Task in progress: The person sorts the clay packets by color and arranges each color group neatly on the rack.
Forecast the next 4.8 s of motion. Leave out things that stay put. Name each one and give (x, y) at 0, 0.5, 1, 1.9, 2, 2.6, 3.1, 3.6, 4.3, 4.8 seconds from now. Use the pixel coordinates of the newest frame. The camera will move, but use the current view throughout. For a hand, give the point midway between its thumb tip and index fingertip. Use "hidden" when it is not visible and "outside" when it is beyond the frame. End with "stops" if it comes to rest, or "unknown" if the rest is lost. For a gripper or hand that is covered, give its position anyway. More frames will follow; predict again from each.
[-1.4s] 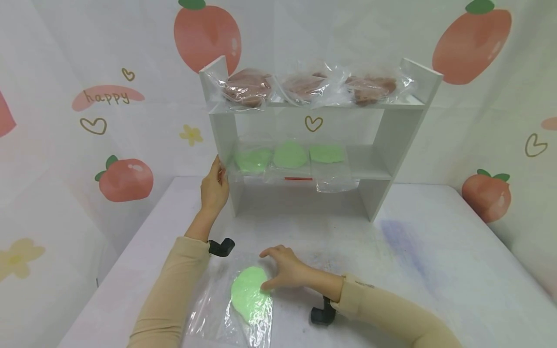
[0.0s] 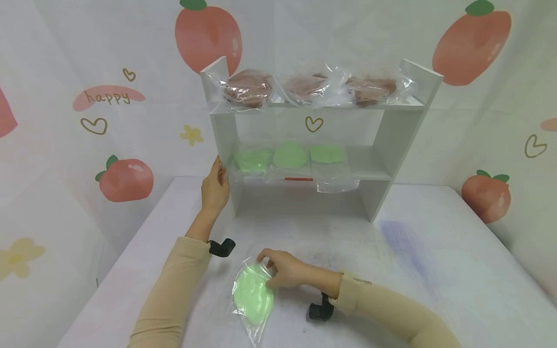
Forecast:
green clay packet in clear bag: (253, 294) (272, 282) (287, 269) (303, 239) (305, 235) (319, 206) (335, 178) (356, 158) stops
right hand: (259, 278) (273, 259) (287, 241) (312, 223) (316, 218) (334, 193) (353, 170) (372, 152) (374, 155) (371, 162)

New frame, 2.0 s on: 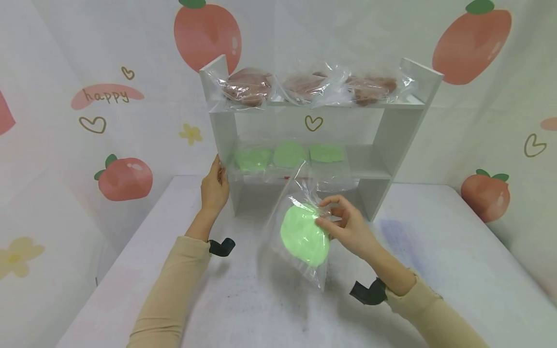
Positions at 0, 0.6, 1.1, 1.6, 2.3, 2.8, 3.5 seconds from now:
green clay packet in clear bag: (305, 234) (319, 205) (334, 178) (356, 157) stops
right hand: (316, 217) (334, 192) (353, 169) (372, 152) (374, 154) (371, 161) (372, 169)

